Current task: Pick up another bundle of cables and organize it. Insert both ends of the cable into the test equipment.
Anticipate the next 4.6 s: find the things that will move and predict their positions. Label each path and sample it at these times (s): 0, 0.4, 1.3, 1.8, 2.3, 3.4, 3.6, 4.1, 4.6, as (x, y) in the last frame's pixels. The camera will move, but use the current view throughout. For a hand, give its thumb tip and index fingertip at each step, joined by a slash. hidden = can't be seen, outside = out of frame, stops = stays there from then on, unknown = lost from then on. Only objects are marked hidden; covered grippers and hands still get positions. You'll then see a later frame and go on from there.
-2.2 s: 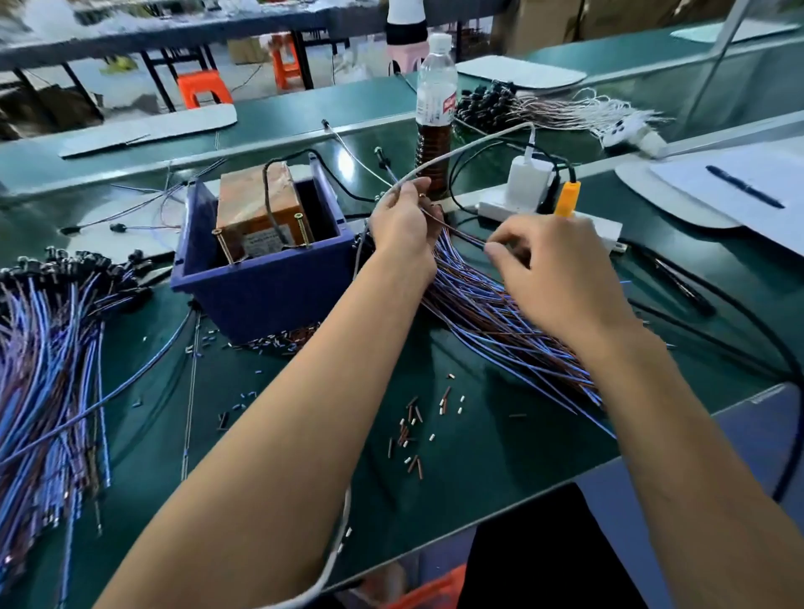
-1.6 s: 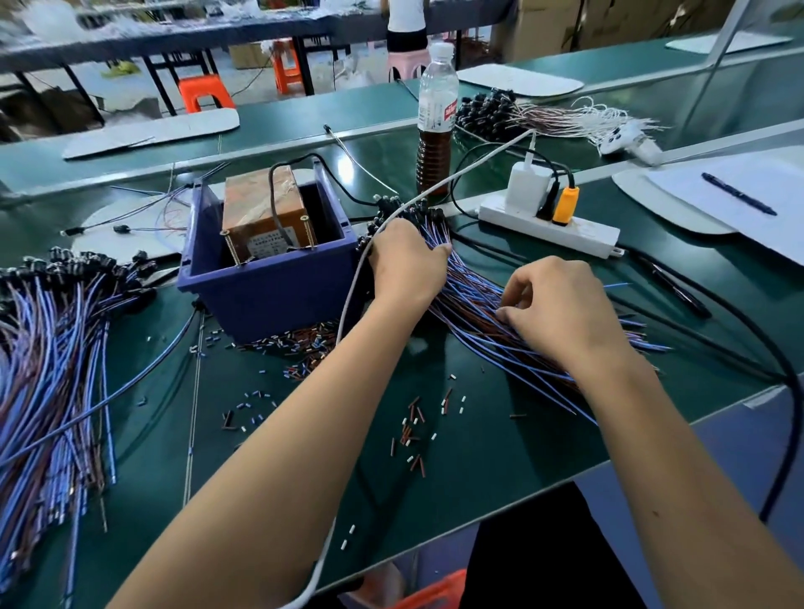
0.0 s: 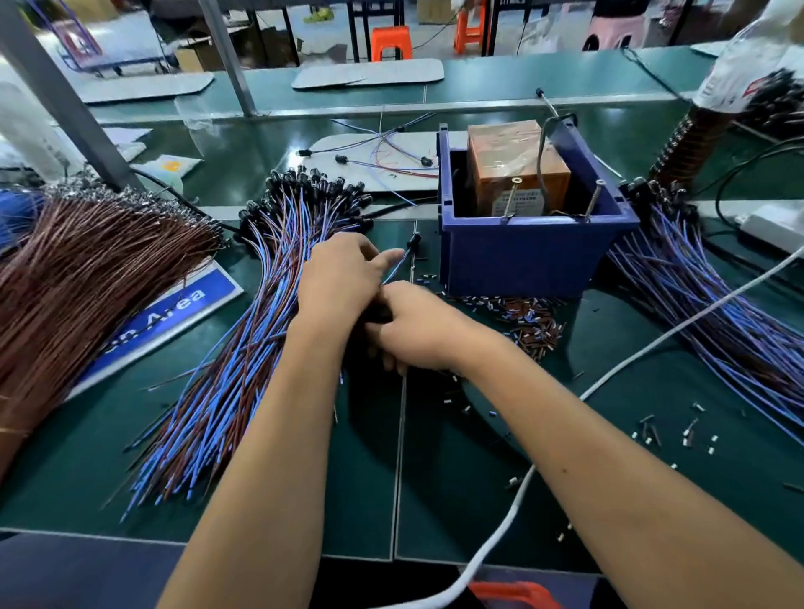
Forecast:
blue and brown cable with bulb: (387, 279) (398, 281) (388, 172) (575, 273) (523, 284) (501, 264) (511, 282) (523, 258) (506, 332)
left hand: (402, 250)/(383, 264) (403, 275)/(391, 284) unknown
right hand: (375, 328)/(373, 338) (380, 331)/(371, 337) (425, 232)/(401, 270) (560, 296)/(561, 306) (571, 290)/(564, 285) (560, 275)/(559, 274) (545, 279)/(542, 285) (546, 284)/(537, 273) (602, 231)/(593, 240)

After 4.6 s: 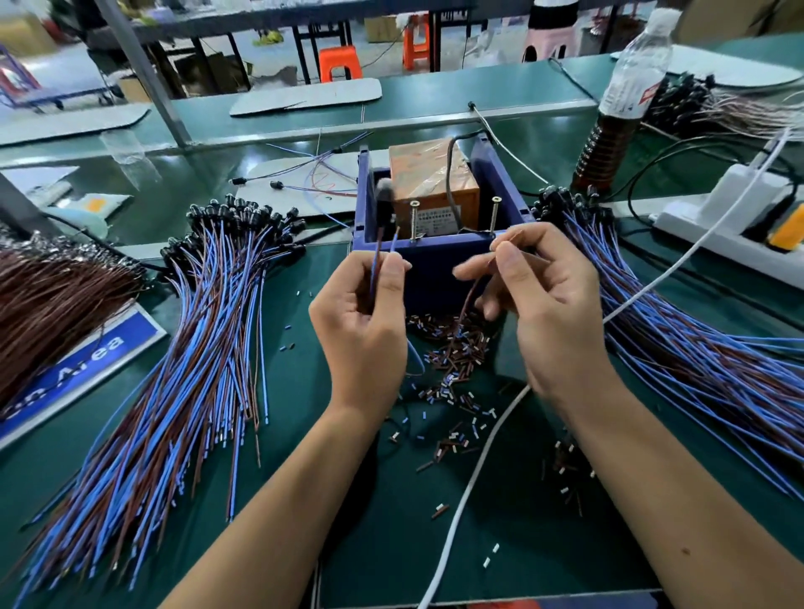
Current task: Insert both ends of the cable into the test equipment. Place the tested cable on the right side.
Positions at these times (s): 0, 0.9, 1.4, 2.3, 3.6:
blue and brown cable with bulb: (415, 357) (419, 348) (426, 350) (618, 326) (640, 300)
left hand: (388, 258)/(401, 282) (369, 240)/(370, 256) (390, 246)/(394, 260) (649, 251)/(624, 285) (608, 258)/(573, 276)
right hand: (503, 247)/(495, 256) (509, 231)/(497, 228) (505, 231)/(496, 227) (795, 232)/outside (659, 300)/(688, 317)

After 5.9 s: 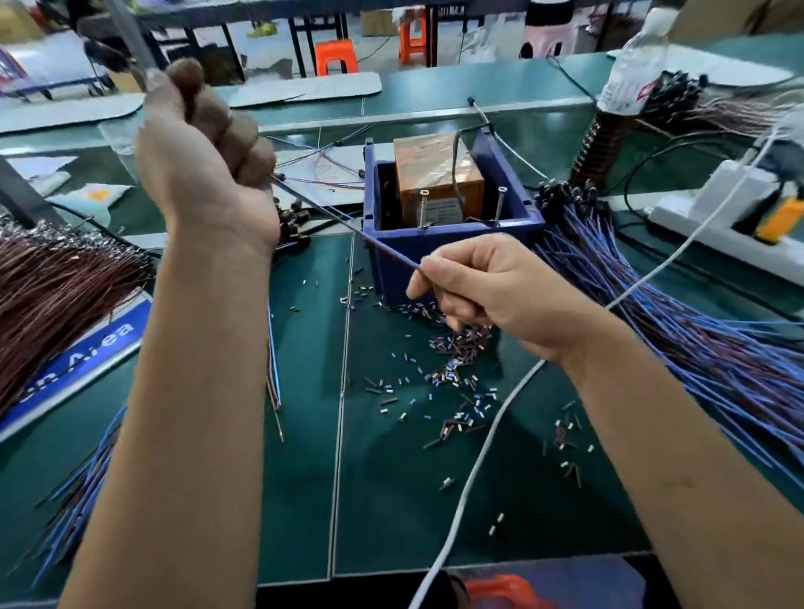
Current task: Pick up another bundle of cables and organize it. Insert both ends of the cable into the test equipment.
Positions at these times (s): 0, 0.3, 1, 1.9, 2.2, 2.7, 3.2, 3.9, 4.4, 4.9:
blue and brown cable with bulb: (345, 226) (436, 320) (463, 276) (468, 281) (466, 267) (433, 343) (437, 331) (435, 331) (515, 367) (745, 404)
right hand: (424, 260)/(416, 297) (501, 292)/(503, 308) (493, 279)/(492, 286) (490, 284)/(487, 287) (487, 290)/(483, 282) (528, 244)/(519, 248) (524, 217)/(514, 215) (525, 224)/(513, 220) (579, 239)/(585, 235) outside

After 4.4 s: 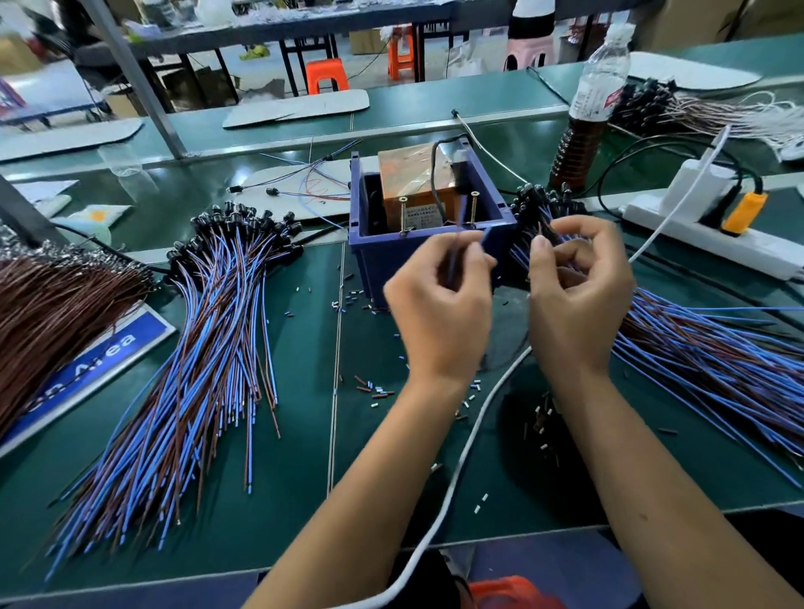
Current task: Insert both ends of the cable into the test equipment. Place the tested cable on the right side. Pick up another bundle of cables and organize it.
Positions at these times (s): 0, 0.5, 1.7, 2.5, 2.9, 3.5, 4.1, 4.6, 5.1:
blue and brown cable with bulb: (492, 358) (708, 383) (610, 281) hidden hidden hidden hidden hidden hidden
blue and brown cable with bulb: hidden hidden hidden hidden hidden (231, 225) (274, 272) (409, 299) (424, 293)
left hand: (467, 251)/(480, 246) (694, 308)/(713, 312) (579, 226)/(559, 262) (409, 201)/(410, 258) (237, 296)/(222, 274) (228, 236)/(234, 244) (182, 237)/(203, 229) (367, 234)/(393, 256) (439, 279)/(434, 297)
right hand: (545, 237)/(551, 232) (775, 283)/(768, 284) (633, 294)/(648, 304) (477, 296)/(490, 303) (284, 353)/(289, 352) (275, 304)/(280, 297) (321, 290)/(319, 296) (461, 287)/(461, 288) (444, 293)/(445, 297)

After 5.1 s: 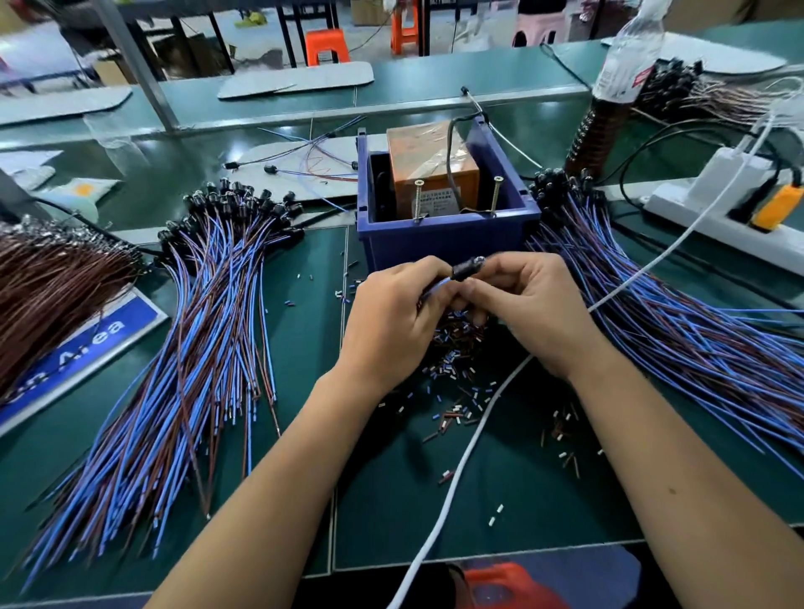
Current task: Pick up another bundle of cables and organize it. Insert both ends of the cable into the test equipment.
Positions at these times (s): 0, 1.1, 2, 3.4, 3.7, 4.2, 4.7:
blue and brown cable with bulb: (437, 286) (420, 283) (431, 289) (446, 312) (451, 309) (449, 311) (446, 314)
left hand: (454, 272)/(448, 291) (437, 272)/(437, 292) (443, 270)/(449, 287) (387, 236)/(387, 226) (386, 234)/(395, 221) (390, 237)/(401, 223) (386, 239)/(402, 227)
right hand: (458, 286)/(459, 290) (470, 270)/(469, 277) (471, 278)/(465, 270) (536, 231)/(527, 222) (527, 223)/(522, 204) (519, 226)/(507, 204) (518, 231)/(509, 207)

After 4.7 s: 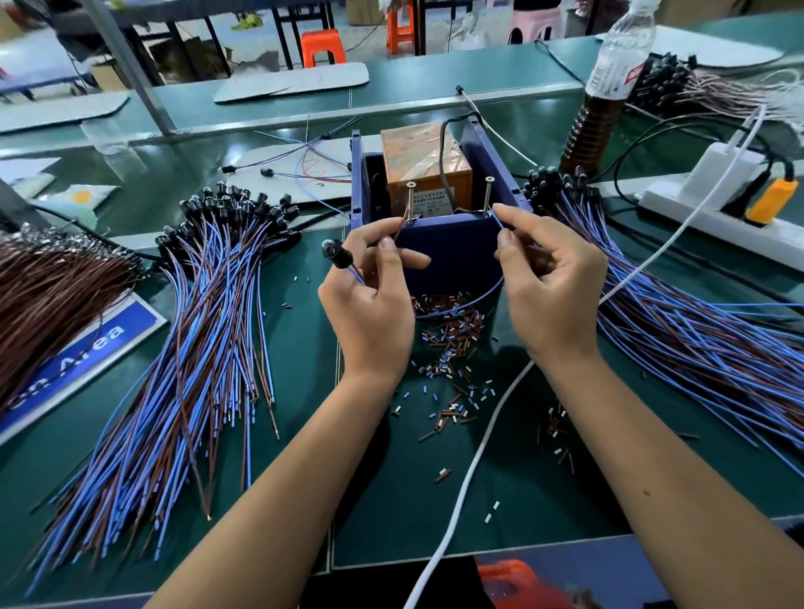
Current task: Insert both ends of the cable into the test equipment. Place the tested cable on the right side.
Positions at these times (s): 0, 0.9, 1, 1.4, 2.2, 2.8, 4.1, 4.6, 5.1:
blue and brown cable with bulb: (440, 314) (442, 315) (441, 312) (521, 343) (671, 253) (644, 273) hidden hidden hidden
blue and brown cable with bulb: hidden hidden hidden hidden hidden hidden hidden (217, 215) (247, 222)
left hand: (379, 241)/(395, 229) (379, 244)/(395, 233) (371, 242)/(387, 230) (525, 224)/(544, 228) (633, 224)/(650, 202) (586, 209)/(589, 208) (233, 285)/(214, 259) (206, 227)/(204, 227) (227, 222)/(227, 238)
right hand: (510, 230)/(500, 207) (514, 227)/(502, 204) (514, 228)/(504, 203) (599, 241)/(618, 214) (682, 259)/(681, 274) (678, 291)/(698, 303) (271, 313)/(274, 313) (274, 312)/(273, 319) (294, 259)/(275, 272)

